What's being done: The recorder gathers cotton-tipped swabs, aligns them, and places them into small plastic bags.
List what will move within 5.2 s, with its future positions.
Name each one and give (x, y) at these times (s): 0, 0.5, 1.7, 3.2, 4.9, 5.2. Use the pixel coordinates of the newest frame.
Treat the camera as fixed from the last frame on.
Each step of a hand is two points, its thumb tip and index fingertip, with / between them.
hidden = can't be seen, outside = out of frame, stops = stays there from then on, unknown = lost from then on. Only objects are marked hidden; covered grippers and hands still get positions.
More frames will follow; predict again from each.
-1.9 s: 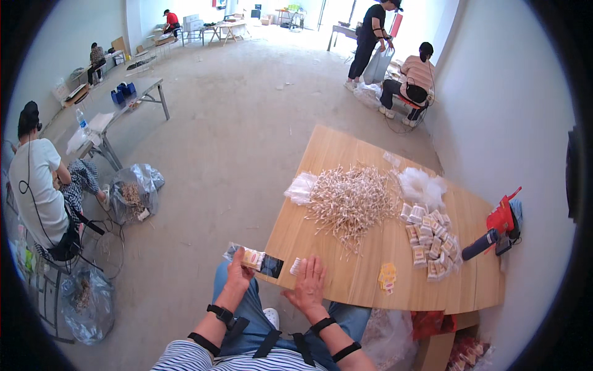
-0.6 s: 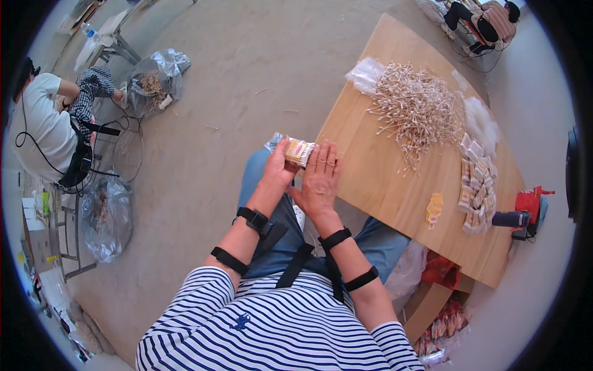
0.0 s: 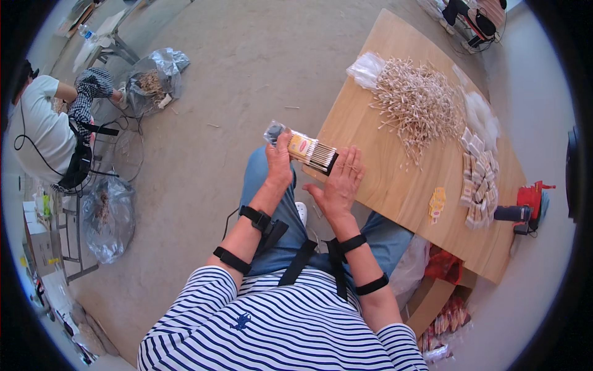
aligned bunch of cotton swabs: (321, 155) (322, 156) (317, 154) (320, 155) (302, 148) (300, 147)
right hand: (306, 187)/(346, 148) (300, 179)/(343, 149) (314, 168)/(329, 150) (307, 178)/(343, 149) (289, 180)/(328, 144) (290, 180)/(322, 141)

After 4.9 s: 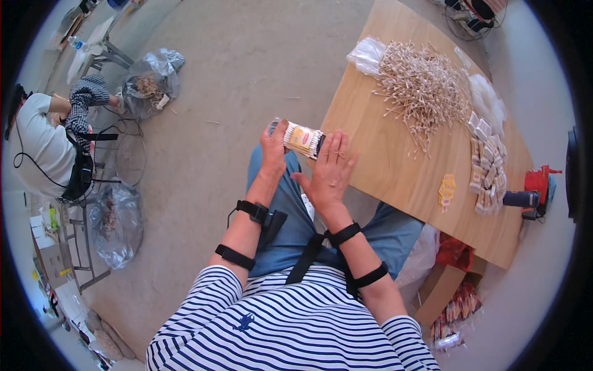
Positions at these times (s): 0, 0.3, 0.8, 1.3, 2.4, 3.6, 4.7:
small clear plastic bag with yellow label: (299, 138) (298, 138) (297, 137) (297, 138) (235, 127) (292, 153) (295, 152)
aligned bunch of cotton swabs: (305, 140) (303, 139) (300, 139) (300, 139) (235, 127) hidden hidden
left hand: (284, 120)/(286, 125) (284, 120)/(286, 126) (273, 122)/(283, 126) (296, 127)/(297, 128) (240, 118)/(245, 117) (286, 140)/(316, 147) (296, 139)/(324, 139)
right hand: (294, 175)/(331, 135) (294, 174)/(325, 132) (297, 170)/(325, 127) (311, 156)/(322, 127) (265, 143)/(261, 111) (299, 172)/(347, 127) (330, 150)/(328, 152)

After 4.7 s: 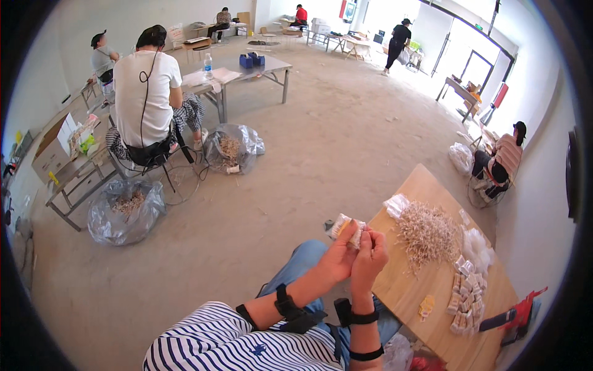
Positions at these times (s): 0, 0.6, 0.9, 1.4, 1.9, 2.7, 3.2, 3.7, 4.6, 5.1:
small clear plastic bag with yellow label: (347, 230) (365, 238) (363, 256) (363, 262) (360, 254) (360, 257) (361, 258) (362, 262) (362, 264) (357, 268)
left hand: (351, 223)/(364, 229) (351, 234)/(365, 233) (358, 269)/(370, 256) (361, 280)/(367, 278) (362, 270)/(366, 270) (363, 267)/(367, 267) (364, 266)/(368, 268) (363, 277)/(368, 274) (363, 266)/(370, 252) (362, 256)/(367, 245)
right hand: (366, 234)/(363, 235) (388, 233)/(390, 237) (380, 246)/(385, 248) (377, 249)/(382, 252) (377, 262)/(378, 242) (380, 265)/(379, 253) (379, 266)/(381, 258) (383, 265)/(387, 261) (374, 265)/(376, 264) (371, 266)/(375, 265)

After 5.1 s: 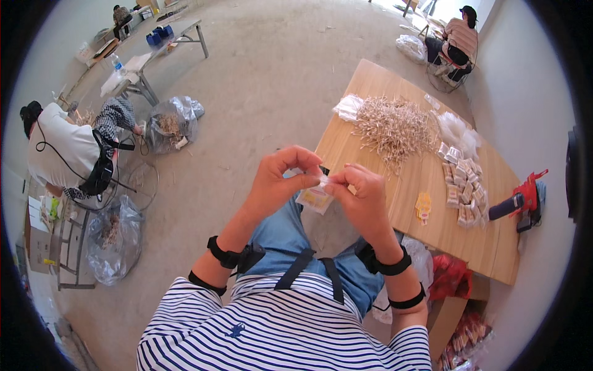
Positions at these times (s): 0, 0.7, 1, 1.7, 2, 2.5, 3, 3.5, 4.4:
small clear plastic bag with yellow label: (316, 196) (318, 217) (319, 218) (320, 211) (319, 212) (318, 200) (315, 197) (320, 206) (316, 216)
left hand: (316, 180)/(317, 166) (319, 201)/(323, 191) (324, 205)/(327, 193) (319, 200)/(324, 191) (314, 196)/(315, 183) (317, 183)/(318, 167) (312, 183)/(308, 168) (324, 189)/(328, 175) (323, 192)/(329, 182)
right hand: (331, 188)/(335, 185) (329, 206)/(335, 208) (330, 209)/(335, 210) (331, 202)/(332, 202) (332, 204)/(334, 205) (335, 187)/(337, 188) (335, 192)/(339, 189) (333, 193)/(336, 193) (331, 196)/(335, 197)

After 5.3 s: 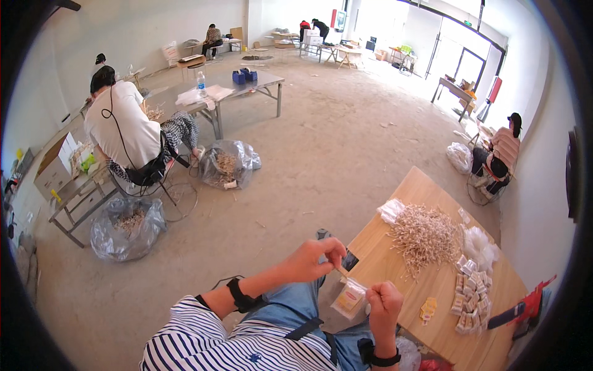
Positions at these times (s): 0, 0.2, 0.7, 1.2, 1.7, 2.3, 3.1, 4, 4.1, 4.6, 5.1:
small clear plastic bag with yellow label: (349, 299) (342, 302) (343, 303) (337, 299) (338, 296) (340, 298) (343, 282) (346, 279) (346, 278) (355, 276) (360, 279)
left hand: (335, 271)/(343, 261) (347, 279)/(355, 268) (352, 285)/(356, 280) (349, 284)/(349, 280) (347, 284)/(347, 278) (349, 288)/(351, 282) (346, 277)/(347, 267) (345, 291)/(348, 287) (346, 292)/(348, 287) (355, 273)/(363, 263) (358, 274)/(367, 268)
right hand: (365, 293)/(368, 296) (361, 293)/(365, 296) (360, 294)/(364, 296) (354, 290)/(359, 290) (354, 287)/(360, 289) (353, 289)/(357, 290) (361, 281)/(365, 285) (358, 282)/(363, 281) (359, 282)/(364, 281) (361, 284)/(366, 279) (364, 284)/(370, 282)

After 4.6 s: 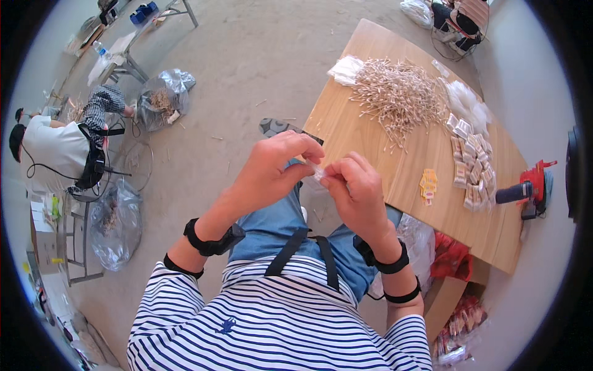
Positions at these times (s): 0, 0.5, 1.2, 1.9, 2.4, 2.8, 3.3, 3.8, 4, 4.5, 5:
small clear plastic bag with yellow label: (315, 173) (321, 176) (328, 179) (339, 174) (334, 187) (330, 196) (326, 189) (332, 207) (337, 209) (372, 190) (376, 197)
left hand: (313, 169)/(317, 153) (317, 171)/(325, 160) (319, 170)/(331, 159) (331, 174)/(345, 167) (329, 181)/(349, 169) (330, 183)/(348, 172) (327, 182)/(340, 166) (328, 196)/(343, 182) (327, 193)/(341, 178) (369, 203)/(376, 189) (376, 210)/(378, 202)
right hand: (327, 180)/(331, 173) (332, 181)/(338, 176) (340, 184)/(346, 181) (340, 184)/(344, 180) (339, 187)/(340, 180) (339, 191)/(343, 186) (339, 197)/(345, 193) (340, 200)/(345, 199) (350, 206)/(356, 205) (386, 205)/(389, 204) (390, 200)/(394, 200)

